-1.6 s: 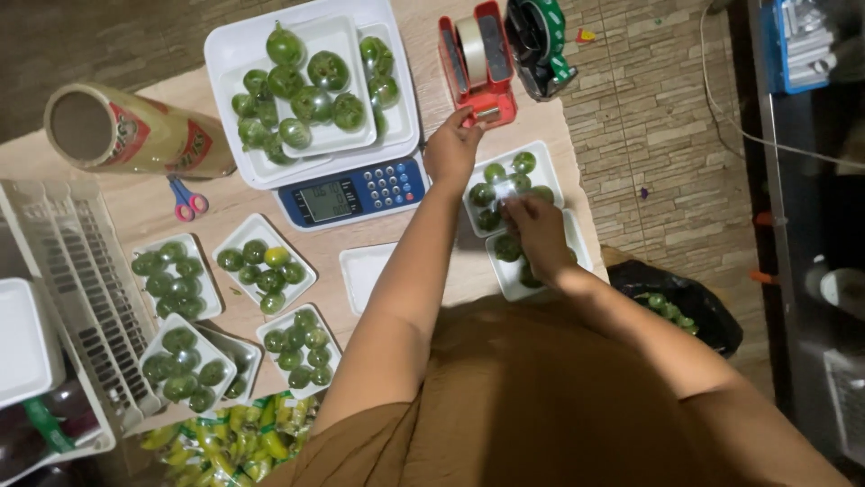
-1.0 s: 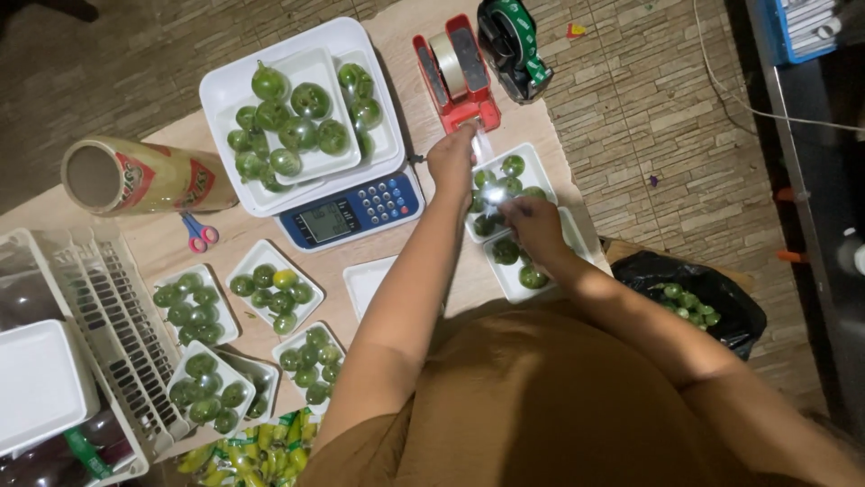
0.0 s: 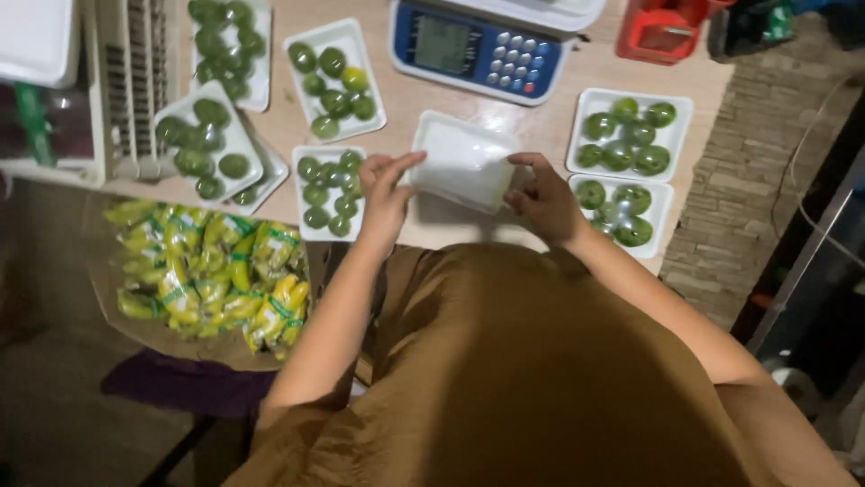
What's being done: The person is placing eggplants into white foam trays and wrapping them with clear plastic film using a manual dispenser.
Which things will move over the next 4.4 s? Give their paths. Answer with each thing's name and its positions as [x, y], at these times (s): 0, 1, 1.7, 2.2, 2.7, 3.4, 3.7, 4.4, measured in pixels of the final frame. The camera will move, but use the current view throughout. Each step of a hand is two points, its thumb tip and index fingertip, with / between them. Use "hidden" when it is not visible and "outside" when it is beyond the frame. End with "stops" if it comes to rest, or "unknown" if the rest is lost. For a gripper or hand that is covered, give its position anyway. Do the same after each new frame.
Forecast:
white foam tray of green eggplants in plastic film: [465, 161] [448, 166] [451, 164] [459, 161] [455, 160] [572, 198] [627, 166] [626, 168]
left hand: [407, 191]/[417, 154] [403, 212]/[410, 178] [399, 199]/[379, 170] [416, 172]/[410, 159] [385, 155]/[420, 154] [541, 129]/[575, 140] [496, 67]/[505, 63] outside
right hand: [510, 196]/[511, 163] [472, 206]/[502, 158] [481, 202]/[528, 160] [493, 193]/[491, 183] [490, 186]/[509, 157] [600, 216]/[602, 195] [645, 184]/[652, 171] [682, 200]/[724, 185]

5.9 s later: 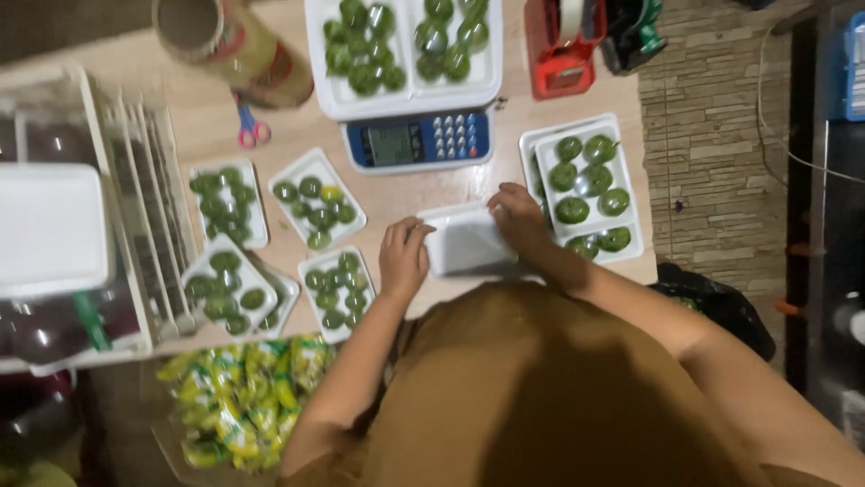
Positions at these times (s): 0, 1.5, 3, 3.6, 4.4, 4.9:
white foam tray of green eggplants in plastic film: [466, 239] [449, 235] [449, 235] [462, 244] [468, 242] [463, 258]
left hand: [419, 242]/[432, 232] [557, 92]/[556, 73] [506, 135]/[512, 118] [445, 239]/[431, 219] [438, 240]/[431, 222] [437, 253]/[431, 231]
right hand: [494, 205]/[492, 203] [589, 142]/[576, 146] [586, 165]/[579, 152] [504, 189]/[498, 177] [509, 198]/[501, 193] [507, 239]/[494, 222]

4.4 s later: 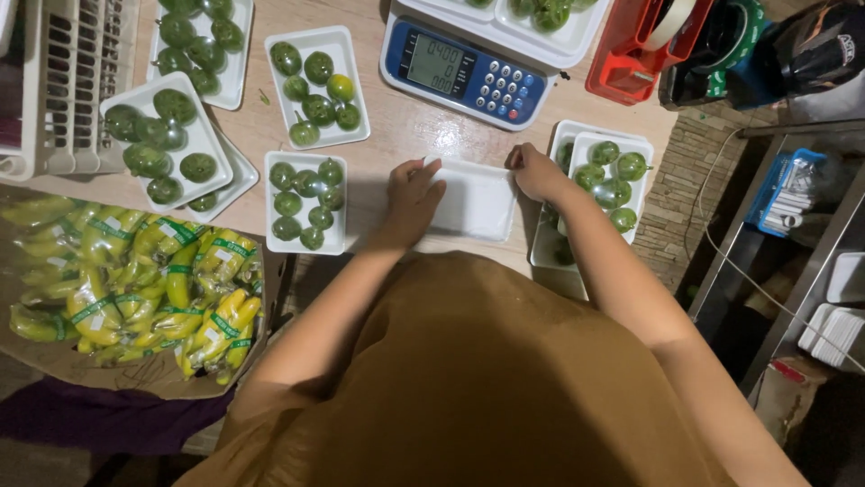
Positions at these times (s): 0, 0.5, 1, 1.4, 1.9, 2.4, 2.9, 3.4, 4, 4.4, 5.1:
white foam tray of green eggplants in plastic film: [468, 199] [457, 213] [450, 215] [445, 221] [464, 229] [465, 201] [471, 186] stops
left hand: [441, 184]/[437, 164] [430, 198]/[434, 173] [429, 212]/[425, 182] [400, 204]/[391, 172] [451, 247]/[442, 191] [449, 241]/[453, 171] [591, 146]/[591, 104] [613, 99]/[613, 78] [615, 90]/[606, 73] [643, 95]/[634, 91] [477, 166]/[487, 148]
right hand: [521, 172]/[513, 165] [510, 211]/[501, 190] [491, 234]/[468, 194] [489, 243]/[462, 201] [498, 242]/[478, 215] [653, 205]/[658, 174] [630, 90]/[621, 77] [637, 67]/[630, 69] [609, 174]/[603, 179] [612, 172]/[603, 171] [553, 199]/[544, 188]

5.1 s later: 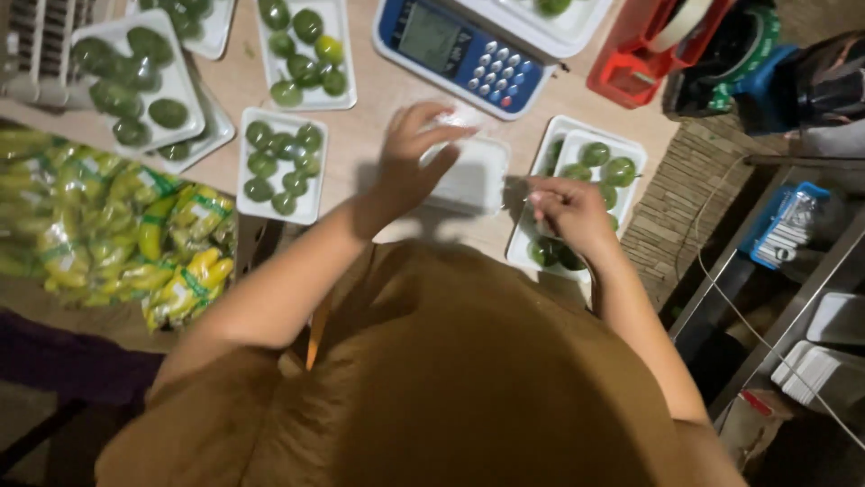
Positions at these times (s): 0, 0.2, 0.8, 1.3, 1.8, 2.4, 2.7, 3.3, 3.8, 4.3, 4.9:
white foam tray of green eggplants in plastic film: [462, 173] [462, 173] [449, 167] [447, 172] [446, 167] [447, 168] [449, 164] [461, 165] [455, 164] [442, 182] [500, 198]
left hand: [457, 149]/[471, 131] [414, 219]/[422, 188] [415, 228]/[415, 191] [402, 214]/[410, 189] [399, 204]/[401, 179] [405, 191]/[401, 161] [485, 206]/[485, 161] [445, 156]/[414, 112] [406, 116]/[407, 119] [392, 139]/[425, 150] [490, 161]/[501, 166]
right hand: [536, 195]/[529, 183] [504, 208]/[498, 175] [487, 209]/[491, 178] [474, 212]/[497, 158] [469, 212]/[499, 154] [468, 211]/[494, 154] [478, 209]/[503, 152] [479, 211]/[488, 187] [476, 198]/[497, 169] [462, 238]/[463, 201] [626, 221]/[646, 216]

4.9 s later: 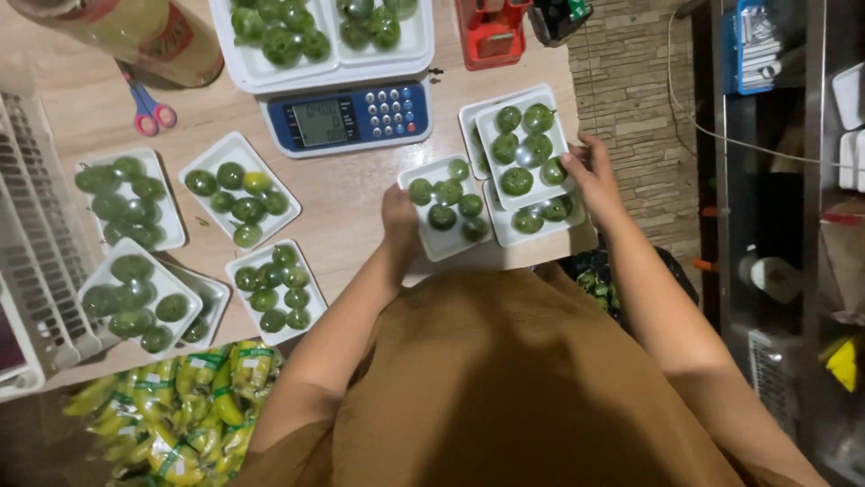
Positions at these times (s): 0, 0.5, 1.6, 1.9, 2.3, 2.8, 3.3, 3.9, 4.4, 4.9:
white foam tray of green eggplants in plastic film: [374, 19] [374, 19] outside outside [387, 164] [388, 240] [367, 225] stops
left hand: [419, 183]/[432, 180] [411, 190]/[420, 191] [390, 274]/[383, 270] [390, 268]/[387, 261] [332, 220]/[412, 204] [371, 243]/[346, 234] [356, 212]/[338, 195] [496, 92]/[475, 69] [493, 31]/[496, 30] [500, 40]/[493, 20]
right hand: [564, 153]/[581, 136] [568, 137]/[567, 130] outside outside [411, 81]/[394, 71] [376, 203]/[365, 183] [405, 197]/[387, 171] [509, 31]/[520, 24] outside/[516, 5] [537, 101]/[532, 114]

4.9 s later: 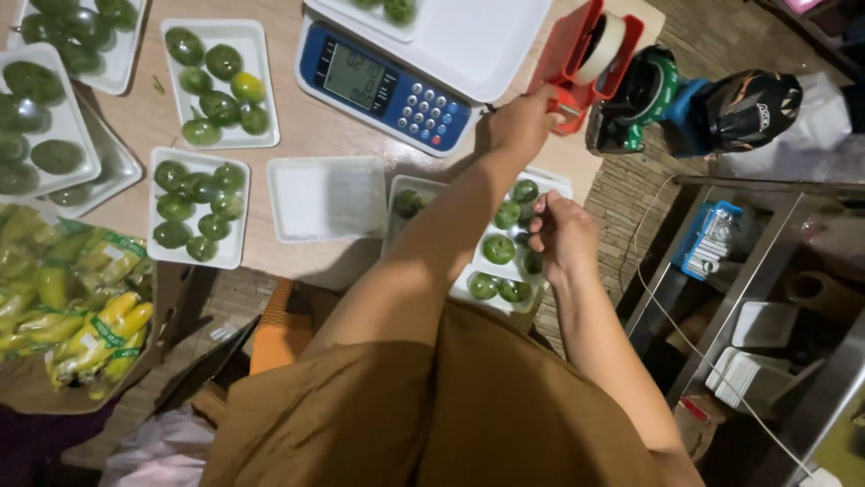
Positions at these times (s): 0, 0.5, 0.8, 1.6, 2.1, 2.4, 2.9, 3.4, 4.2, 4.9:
white foam tray of green eggplants in plastic film: [327, 198] [327, 198] [327, 198] [333, 190] [345, 181] [350, 179] [347, 180] [348, 179] [350, 183] [351, 192]
left hand: [553, 117]/[558, 96] [567, 117]/[563, 121] [569, 113]/[554, 116] [294, 259]/[301, 235] [298, 265]/[285, 243] [302, 255]/[287, 236] [279, 249]/[273, 231] [307, 239]/[284, 220] [325, 193]/[318, 165] [302, 187]/[297, 165]
right hand: [553, 193]/[542, 201] [544, 201]/[539, 201] [560, 196]/[558, 194] [397, 229]/[384, 182] [373, 239]/[370, 203] [371, 238]/[369, 199] [360, 236]/[363, 182] [363, 235]/[363, 180] [374, 226]/[345, 197] [371, 225]/[360, 184]

